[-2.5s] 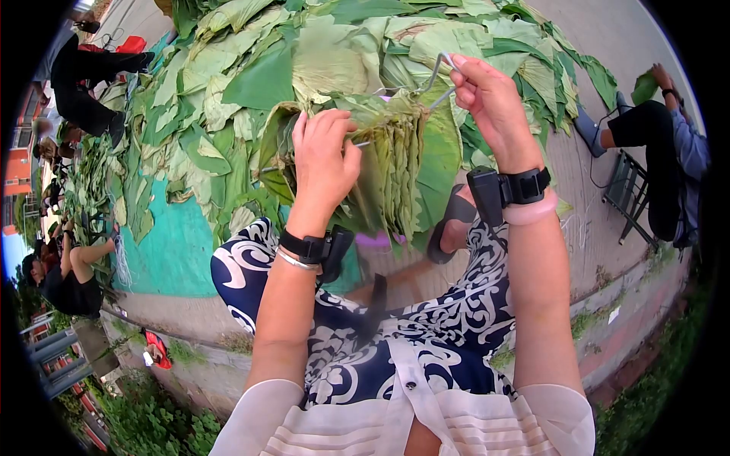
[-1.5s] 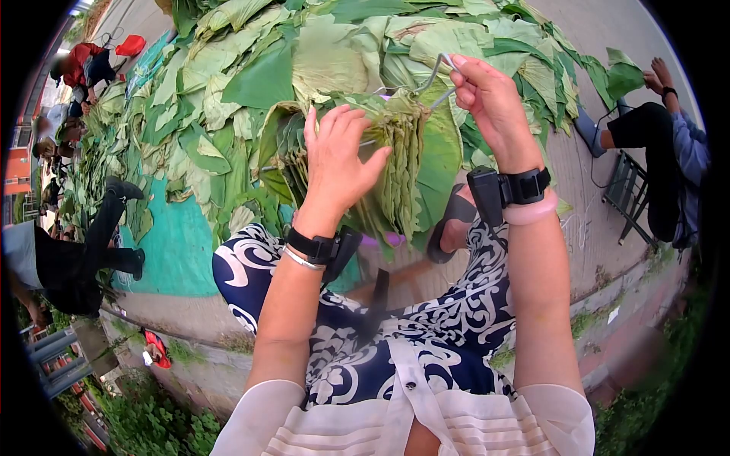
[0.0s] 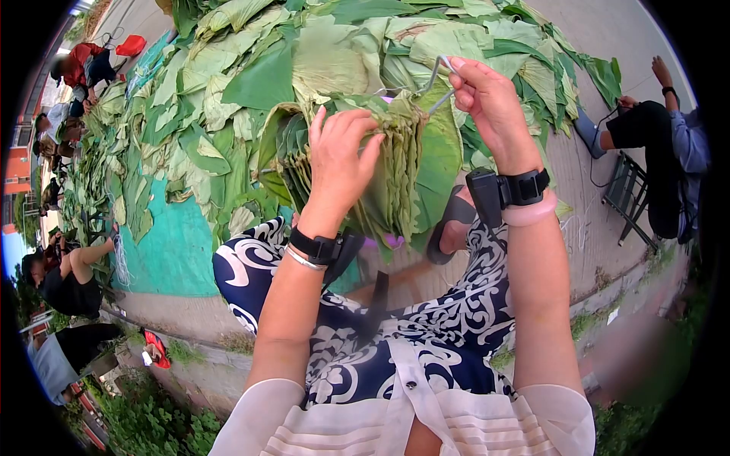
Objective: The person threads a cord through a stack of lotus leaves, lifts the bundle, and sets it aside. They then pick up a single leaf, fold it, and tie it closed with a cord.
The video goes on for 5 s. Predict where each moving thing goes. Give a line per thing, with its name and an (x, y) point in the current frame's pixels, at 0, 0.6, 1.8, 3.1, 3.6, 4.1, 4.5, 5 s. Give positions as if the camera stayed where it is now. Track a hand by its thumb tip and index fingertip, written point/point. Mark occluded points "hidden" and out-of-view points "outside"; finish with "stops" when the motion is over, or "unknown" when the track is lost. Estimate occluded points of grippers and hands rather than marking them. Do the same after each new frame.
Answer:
left hand: (375, 139)/(373, 125) (368, 136)/(362, 116) (381, 142)/(371, 134) (376, 144)/(369, 122) (384, 147)/(371, 120) (372, 140)/(369, 120) (384, 141)/(385, 109) (361, 140)/(359, 128)

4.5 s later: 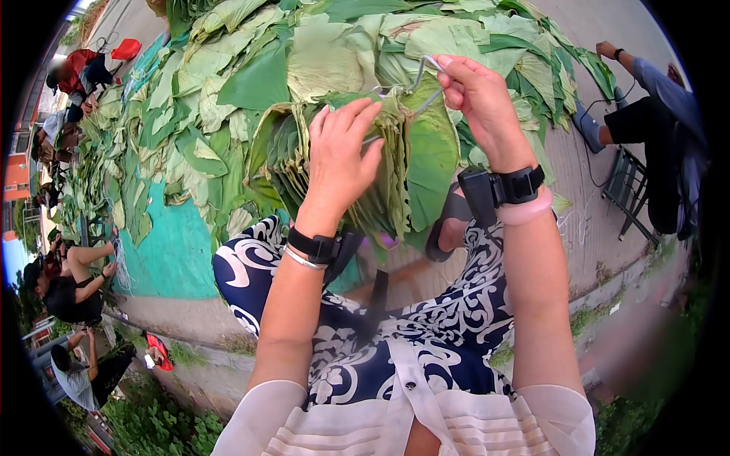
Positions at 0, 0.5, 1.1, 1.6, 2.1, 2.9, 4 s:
left hand: (377, 140)/(377, 108) (354, 141)/(351, 128) (383, 144)/(377, 127) (382, 146)/(378, 118) (372, 148)/(365, 130) (389, 139)/(384, 116) (392, 136)/(389, 115)

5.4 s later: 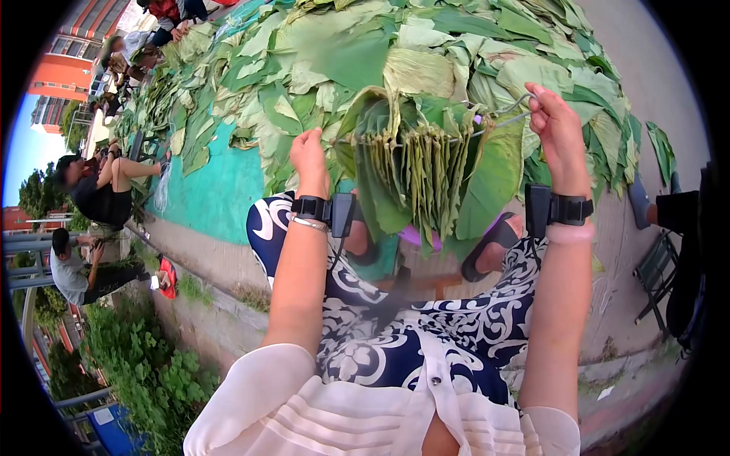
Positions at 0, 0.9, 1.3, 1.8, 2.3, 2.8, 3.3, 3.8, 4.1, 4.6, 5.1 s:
bundle of folded lotus leaves: (428, 165) (429, 164) (427, 166) (432, 163) (421, 162) (423, 159) (500, 112) (594, 184) (572, 245) (561, 238) (562, 236)
hooked metal threading rod: (485, 129) (483, 130) (484, 130) (483, 131) (469, 131) (506, 119) (612, 154) (683, 198) (631, 264) (576, 215) (584, 222)
left hand: (316, 126)/(315, 129) (341, 139)/(347, 130) (345, 126)/(351, 135) (350, 137)/(354, 136) (316, 118)/(308, 116) (322, 85)/(318, 80) outside (607, 101)/(610, 85) (592, 181)/(597, 171) (589, 195)/(590, 187) (594, 195)/(595, 188)
right hand: (538, 88)/(527, 85) (532, 88)/(522, 83) (529, 86)/(520, 84) (528, 85)/(519, 83) (523, 86)/(514, 84) (559, 83)/(543, 74) unknown

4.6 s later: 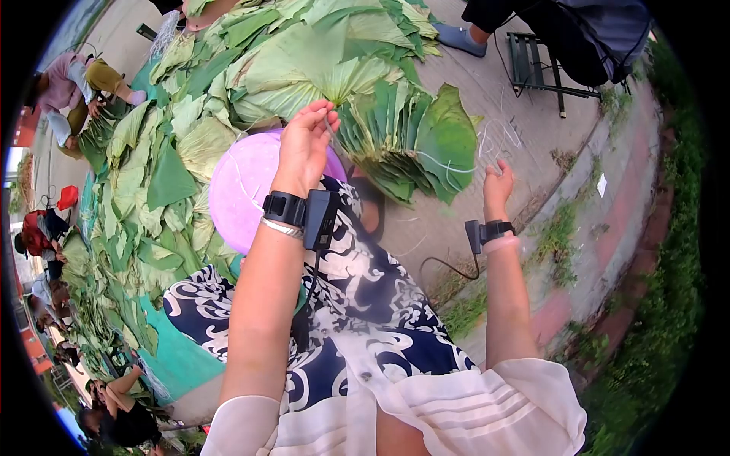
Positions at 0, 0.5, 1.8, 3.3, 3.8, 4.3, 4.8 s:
bundle of folded lotus leaves: (408, 139) (414, 135) (410, 132) (293, 133) stops
hooked metal threading rod: (333, 135) (338, 133) (333, 125) (266, 137) (188, 177) (150, 187) (175, 191)
yellow-green folded lotus leaf: hidden hidden hidden (303, 180) (223, 191) (143, 253) (139, 263)
left hand: (321, 111)/(324, 102) (315, 109)/(319, 101) (252, 107)/(273, 120) (209, 115)/(236, 112) (139, 212)/(153, 199) (135, 201)/(164, 194) (161, 215)/(171, 214)
right hand: (491, 164)/(497, 160) (357, 172)/(367, 166) (363, 163)/(369, 166) (315, 139)/(318, 136) (277, 109)/(284, 108) (153, 170)/(157, 161) (198, 180)/(196, 169)

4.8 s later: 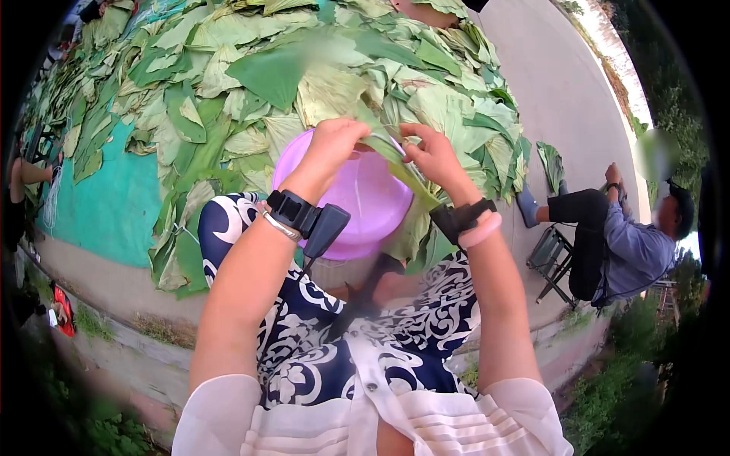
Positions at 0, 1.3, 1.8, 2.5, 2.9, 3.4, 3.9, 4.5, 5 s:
hooked metal threading rod: (386, 127) (484, 173) (489, 174) (487, 178) (478, 181) (440, 159) (421, 143) (463, 157) (453, 158)
yellow-green folded lotus leaf: (394, 160) (388, 177) (401, 181) (442, 184) stops
dark green folded lotus leaf: hidden hidden hidden hidden (422, 236) (430, 213) (432, 213) (400, 170) (441, 189)
left hand: (367, 127)/(371, 137) (338, 238)/(335, 238) (349, 240)/(349, 241) (437, 201)/(421, 192) (424, 195)/(417, 200) (428, 185)/(422, 182) (427, 175)/(425, 171) (353, 145)/(356, 139) (437, 150)/(436, 156)
right hand: (404, 143)/(403, 132) (515, 144)/(507, 140) (521, 148)/(511, 142) (508, 150)/(492, 152) (495, 154)/(479, 156) (455, 161)/(450, 157) (426, 177)/(425, 177) (489, 148)/(477, 146) (440, 163)/(430, 159)

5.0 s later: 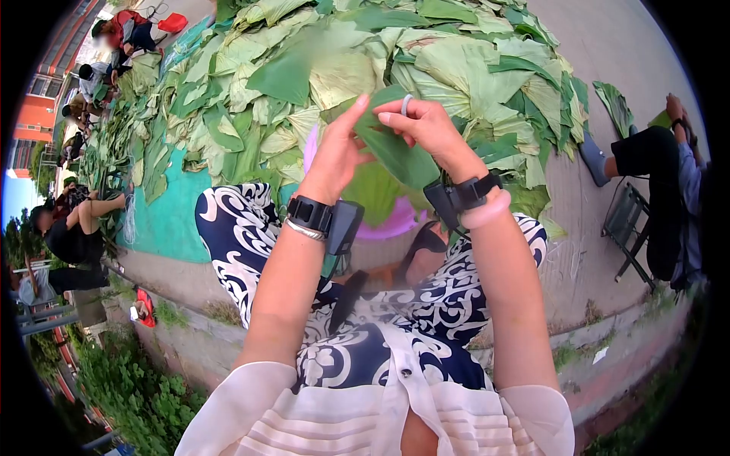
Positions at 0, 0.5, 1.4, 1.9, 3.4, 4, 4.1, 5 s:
hooked metal threading rod: (406, 106) (464, 87) (449, 115) (448, 114) (433, 118) (428, 114) (427, 113) (457, 109)
dark green folded lotus leaf: (397, 146) (369, 111) (364, 143) (367, 76) (367, 150) (368, 160) (369, 158) (360, 151)
left hand: (364, 104)/(380, 111) (293, 112)/(305, 106) (342, 192)/(343, 188) (323, 134)/(318, 119) (335, 173)/(335, 177) (365, 209)/(364, 215) (363, 212)/(361, 218) (447, 159)/(432, 143)
right hand: (386, 117)/(380, 115) (450, 74)/(438, 79) (469, 66)/(455, 70) (467, 68)/(454, 71) (450, 68)/(439, 74) (441, 69)/(429, 75) (439, 69)/(429, 75) (485, 62)/(458, 80)

